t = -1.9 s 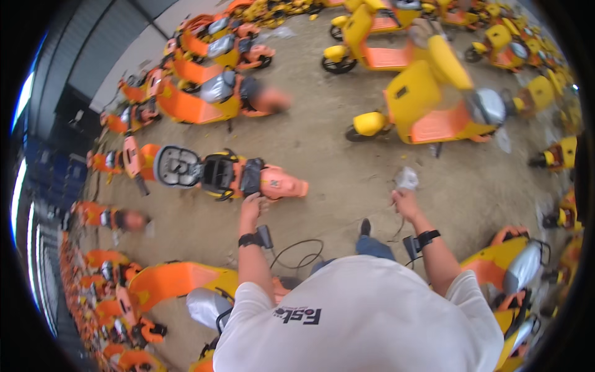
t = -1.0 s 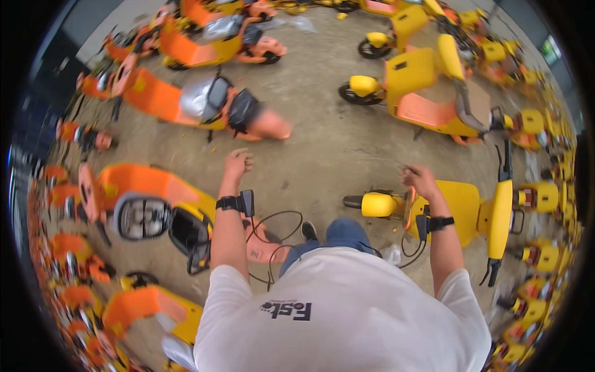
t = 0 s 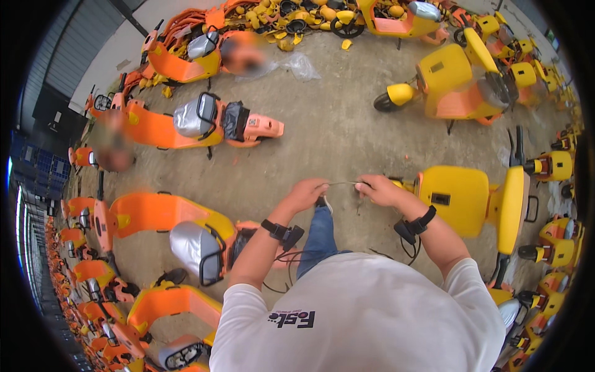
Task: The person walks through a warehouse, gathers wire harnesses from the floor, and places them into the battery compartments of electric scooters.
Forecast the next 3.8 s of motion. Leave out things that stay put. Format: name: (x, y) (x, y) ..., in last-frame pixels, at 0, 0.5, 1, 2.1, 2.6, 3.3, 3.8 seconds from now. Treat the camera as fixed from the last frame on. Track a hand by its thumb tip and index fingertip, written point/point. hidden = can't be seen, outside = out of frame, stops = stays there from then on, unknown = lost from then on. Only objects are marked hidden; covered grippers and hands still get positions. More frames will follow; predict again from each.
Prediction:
bundle of black wire harnesses: (353, 183) (364, 92) (358, 41) (445, 25) (476, 37) (503, 58) (524, 82)
left hand: (326, 188)/(326, 186) (338, 94)/(338, 95) (333, 42)/(332, 42) (427, 26)/(427, 26) (453, 30)/(452, 32) (484, 42)/(482, 45) (517, 67)/(515, 66)
right hand: (358, 187)/(361, 189) (376, 92)/(379, 98) (364, 38)/(365, 43) (448, 22)/(447, 25) (480, 37)/(478, 39) (502, 53)/(502, 58) (523, 77)/(521, 81)

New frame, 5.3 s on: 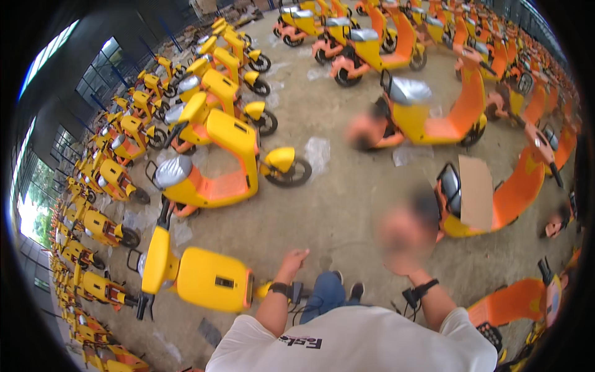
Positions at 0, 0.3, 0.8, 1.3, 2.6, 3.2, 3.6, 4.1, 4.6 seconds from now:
bundle of black wire harnesses: hidden (354, 212) (306, 134) hidden (307, 60) (309, 75) (311, 73) (307, 75) (300, 79)
thin black wire: hidden hidden hidden hidden hidden (295, 102) (305, 95) (302, 90) hidden
left hand: (307, 250)/(305, 256) (302, 211)/(305, 215) (286, 137)/(287, 139) (268, 105)/(267, 107) (290, 86)/(290, 88) (301, 104)/(300, 106) (303, 95)/(302, 97) (295, 92)/(295, 94) (272, 110)/(270, 111)
right hand: (385, 264)/(390, 259) (380, 226)/(383, 224) (347, 127)/(348, 126) (317, 67)/(322, 72) (306, 59)/(305, 61) (309, 75)/(307, 76) (310, 73)/(309, 75) (306, 75)/(305, 77) (300, 79)/(299, 80)

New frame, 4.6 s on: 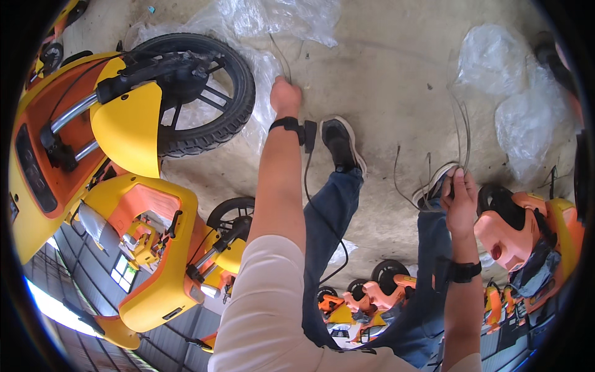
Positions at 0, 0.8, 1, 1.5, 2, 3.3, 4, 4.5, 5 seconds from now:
bundle of black wire harnesses: (463, 163) (478, 197) (471, 238) (460, 278) hidden hidden hidden hidden hidden
thin black wire: (286, 70) (442, 193) hidden hidden hidden hidden hidden hidden hidden
clear plastic bag: (288, 17) (407, 66) (448, 65) (470, 48) stops
left hand: (292, 85)/(285, 83) (413, 219)/(410, 204) (401, 162)/(398, 163) (450, 140)/(456, 145) unknown
right hand: (461, 169)/(450, 174) (472, 205)/(460, 207) (460, 260)/(450, 261) (457, 310)/(445, 304) unknown

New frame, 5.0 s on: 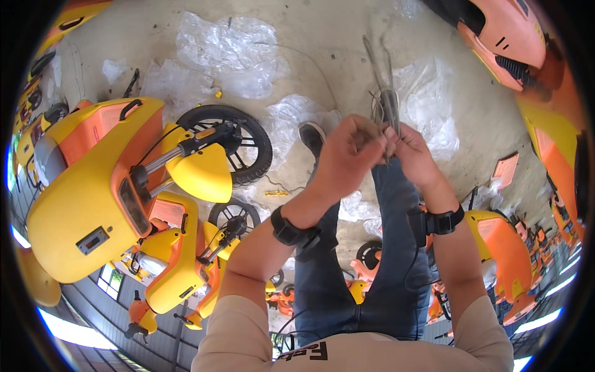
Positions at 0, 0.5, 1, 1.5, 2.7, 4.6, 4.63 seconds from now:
bundle of black wire harnesses: (391, 116) (399, 123) (410, 95) (402, 114) hidden hidden hidden
left hand: (382, 141)/(378, 140) (319, 76)/(319, 80) (321, 65)/(315, 69) (384, 195)/(379, 182) unknown
right hand: (391, 128)/(376, 129) (396, 129)/(392, 139) (408, 102)/(403, 111) (404, 131)/(389, 130) unknown

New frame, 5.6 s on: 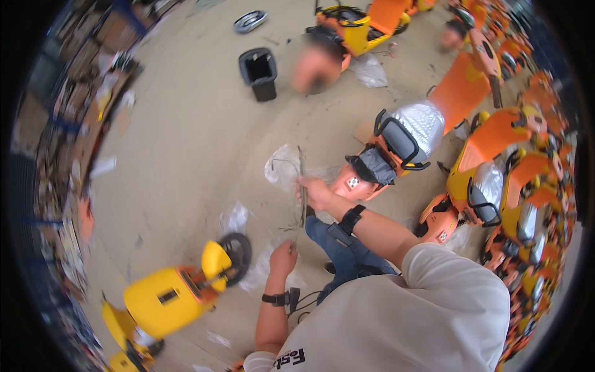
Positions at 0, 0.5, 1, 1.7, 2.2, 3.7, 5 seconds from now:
bundle of black wire harnesses: (303, 191) (299, 117) (346, 82) (392, 69) (416, 58) (421, 79) (408, 42)
black wire with plug: hidden hidden hidden hidden (391, 36) (368, 61) (415, 19)
left hand: (296, 251)/(293, 244) (234, 149)/(233, 147) (267, 74)/(267, 73) (355, 51)/(354, 53) (377, 59)/(375, 63) (361, 75)/(361, 72) (408, 34)/(408, 36)
right hand: (300, 178)/(296, 182) (292, 110)/(291, 115) (350, 74)/(346, 75) (394, 64)/(393, 66) (415, 56)/(411, 57) (421, 78)/(417, 78) (408, 44)/(405, 48)

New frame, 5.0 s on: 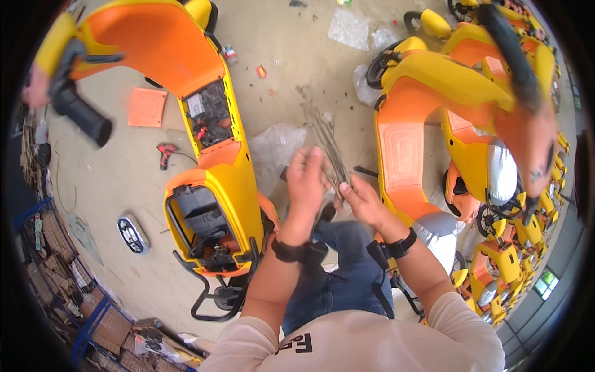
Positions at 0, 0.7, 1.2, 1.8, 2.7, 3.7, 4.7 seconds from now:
bundle of black wire harnesses: (340, 177) (393, 301) (385, 333) (330, 361) outside outside outside
thin black wire: hidden hidden hidden hidden (329, 317) (329, 317) (325, 358)
left hand: (316, 152)/(320, 155) (379, 301)/(408, 285) (383, 324)/(387, 323) (377, 340)/(383, 337) (381, 331)/(380, 329) (337, 336)/(338, 334) (329, 371)/(328, 371)
right hand: (345, 182)/(341, 184) (390, 314)/(391, 308) (384, 346)/(380, 338) (332, 361)/(326, 359) outside outside outside

